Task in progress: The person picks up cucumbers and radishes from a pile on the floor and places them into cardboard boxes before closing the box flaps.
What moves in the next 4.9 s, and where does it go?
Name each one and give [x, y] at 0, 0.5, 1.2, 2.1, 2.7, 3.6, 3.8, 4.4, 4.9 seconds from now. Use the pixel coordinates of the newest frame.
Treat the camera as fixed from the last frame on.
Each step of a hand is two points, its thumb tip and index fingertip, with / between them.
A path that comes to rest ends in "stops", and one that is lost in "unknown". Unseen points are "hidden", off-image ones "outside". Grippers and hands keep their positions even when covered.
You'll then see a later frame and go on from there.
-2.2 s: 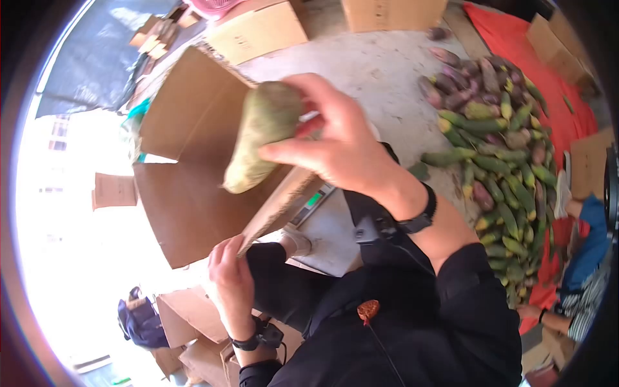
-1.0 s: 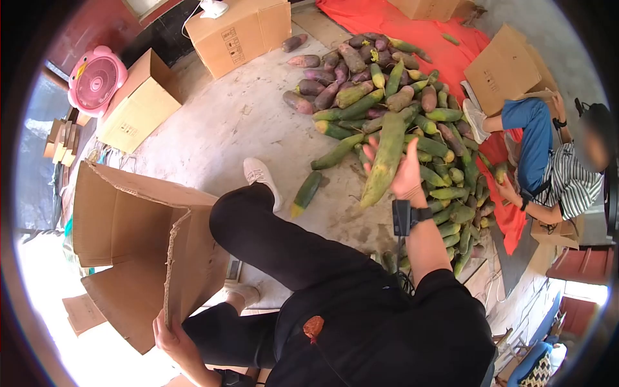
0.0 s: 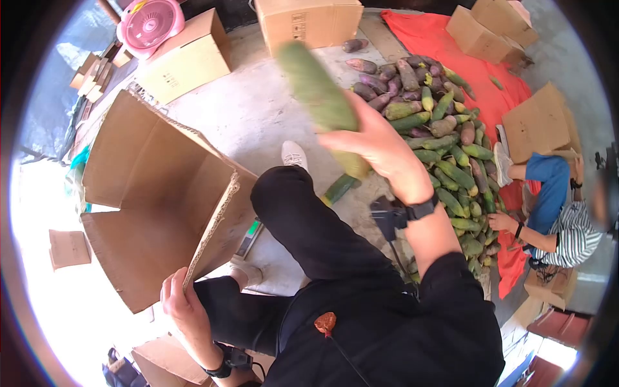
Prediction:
open cardboard box: [164, 198] [164, 186] [183, 200] [182, 189] [180, 186] [166, 214] [174, 234] [178, 161] [126, 247]
dark green radish with yellow tip: [339, 189] [339, 189] [339, 189] [339, 189] [335, 187] [160, 118] [98, 167] [41, 201] [65, 223]
left hand: [186, 283]/[183, 271] [184, 283]/[180, 270] [175, 282]/[169, 274] [169, 290]/[162, 282] [179, 281]/[175, 268] stops
right hand: [323, 138]/[316, 99] [189, 241]/[179, 222] [363, 158]/[364, 156] [345, 178]/[355, 184] [348, 178]/[351, 182] [191, 103]/[203, 96] [128, 187]/[133, 142] [72, 225]/[65, 165] unknown

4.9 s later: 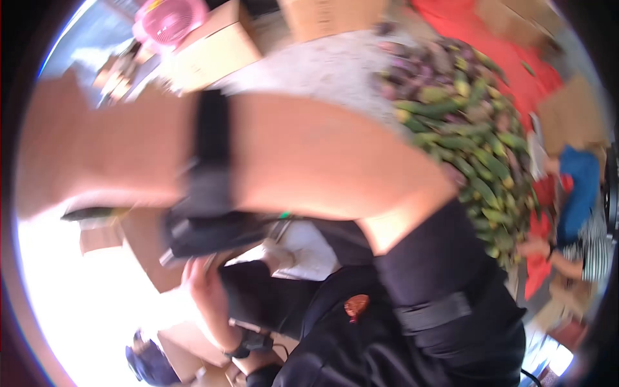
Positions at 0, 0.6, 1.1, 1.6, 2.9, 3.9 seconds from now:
open cardboard box: [155, 232] [205, 211] [225, 187] [222, 185] [210, 215] [226, 184]
green radish: [465, 262] [465, 262] [465, 262] [465, 262] [166, 140] hidden
left hand: [210, 266]/[208, 254] [209, 264]/[204, 257] [205, 262]/[196, 251] [199, 260]/[190, 247] [211, 263]/[202, 256] [203, 261]/[190, 250]
right hand: [44, 191]/[55, 160] [180, 168]/[190, 163] [426, 170]/[428, 168] [468, 265]/[468, 275] [187, 165]/[216, 110] [428, 266]/[433, 257]

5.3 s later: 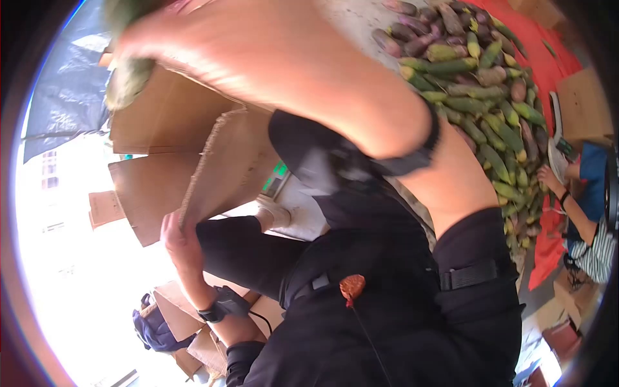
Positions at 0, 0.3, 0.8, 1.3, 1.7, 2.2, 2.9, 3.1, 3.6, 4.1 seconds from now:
open cardboard box: [189, 150] [205, 149] [203, 141] [203, 136] [200, 143] [196, 156] [208, 145] [206, 141] [198, 142] [205, 143]
green radish with pale end: [420, 234] [420, 234] [420, 234] [422, 231] [431, 157] [263, 8] hidden hidden hidden hidden
left hand: [188, 219]/[185, 209] [189, 218]/[185, 209] [183, 217]/[177, 209] [183, 218]/[177, 208] [190, 218]/[187, 209] [190, 219]/[189, 212] [184, 215]/[177, 205] [184, 213]/[177, 204] [180, 213]/[172, 205] [182, 213]/[172, 205]
right hand: [135, 19]/outside [357, 84]/[360, 69] [417, 223]/[420, 216] [416, 226]/[421, 217] [438, 163]/[446, 151] [273, 6]/outside [478, 160]/[480, 156] [470, 237]/[469, 237] [431, 270]/[438, 261] [426, 264]/[427, 263]

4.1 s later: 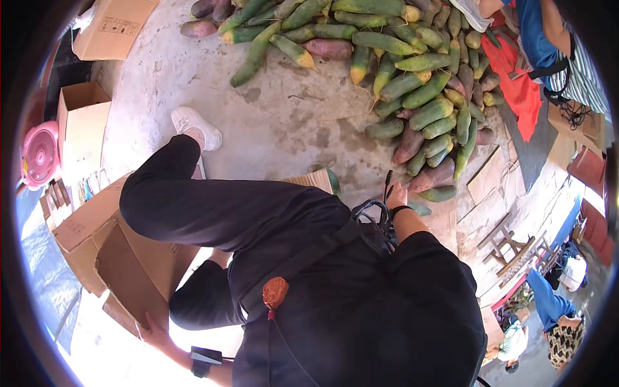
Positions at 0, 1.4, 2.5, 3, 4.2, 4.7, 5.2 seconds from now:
open cardboard box: [121, 256] [111, 269] [119, 258] [124, 259] [122, 264] [109, 257] [108, 248]
reddish purple radish: [431, 176] [431, 176] [431, 176] [431, 176] [430, 175] [250, 39] [116, 4]

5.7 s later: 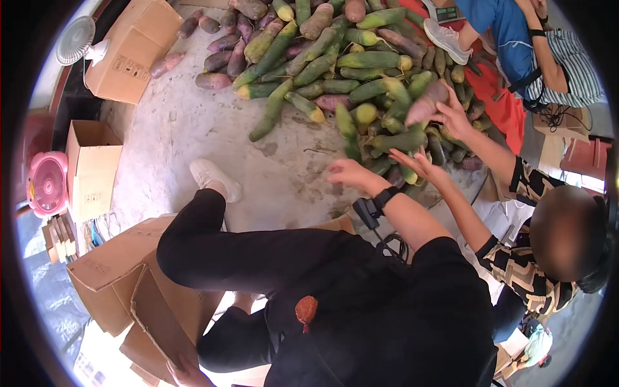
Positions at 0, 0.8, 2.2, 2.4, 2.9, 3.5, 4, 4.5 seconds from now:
right hand: [327, 179]/[327, 172] [402, 167]/[413, 165] [291, 140]/[291, 133] [378, 152]/[378, 149] [405, 170]/[420, 163] [394, 170]/[414, 163] [400, 172]/[414, 162] [406, 169]/[428, 160]

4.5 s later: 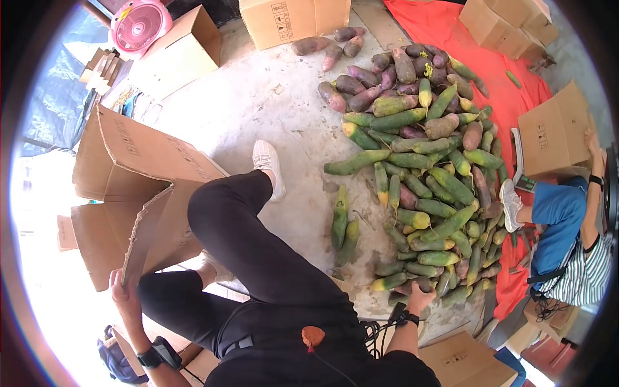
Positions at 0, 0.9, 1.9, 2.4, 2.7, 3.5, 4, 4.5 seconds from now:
dark purple radish: [414, 285] [348, 64] hidden hidden hidden hidden hidden hidden
green radish with yellow tip and root: hidden hidden hidden hidden hidden [435, 222] [362, 168] [59, 201]
right hand: [415, 282]/[433, 287] [394, 73]/[391, 81] [379, 212]/[364, 215] [354, 238]/[364, 230] [362, 239]/[378, 230] [419, 227]/[435, 233] [350, 190]/[363, 174] [85, 229]/[86, 202]

